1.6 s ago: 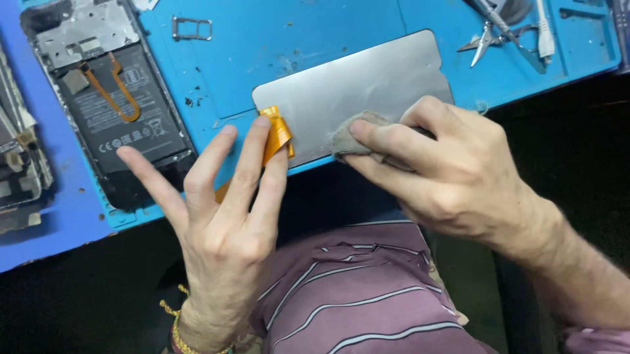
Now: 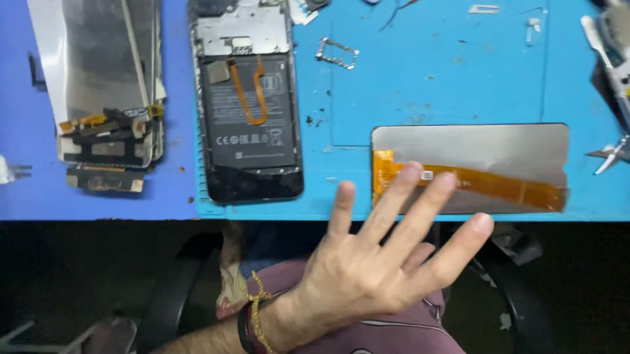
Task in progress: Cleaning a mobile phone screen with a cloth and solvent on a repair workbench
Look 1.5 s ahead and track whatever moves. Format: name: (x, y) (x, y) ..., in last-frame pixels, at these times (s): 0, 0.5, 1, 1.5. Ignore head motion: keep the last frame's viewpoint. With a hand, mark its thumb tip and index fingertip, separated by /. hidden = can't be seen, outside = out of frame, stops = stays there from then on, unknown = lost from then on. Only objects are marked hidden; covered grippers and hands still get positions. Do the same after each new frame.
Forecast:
phone screen with orange flex cable: (470, 168) (468, 163) (488, 164) (491, 167)
metal pry tool: (609, 74) (609, 74) (609, 74) (613, 104)
left hand: (440, 238)/(486, 223) (457, 247)/(468, 230) (471, 232)/(486, 226) (470, 243)/(483, 230)

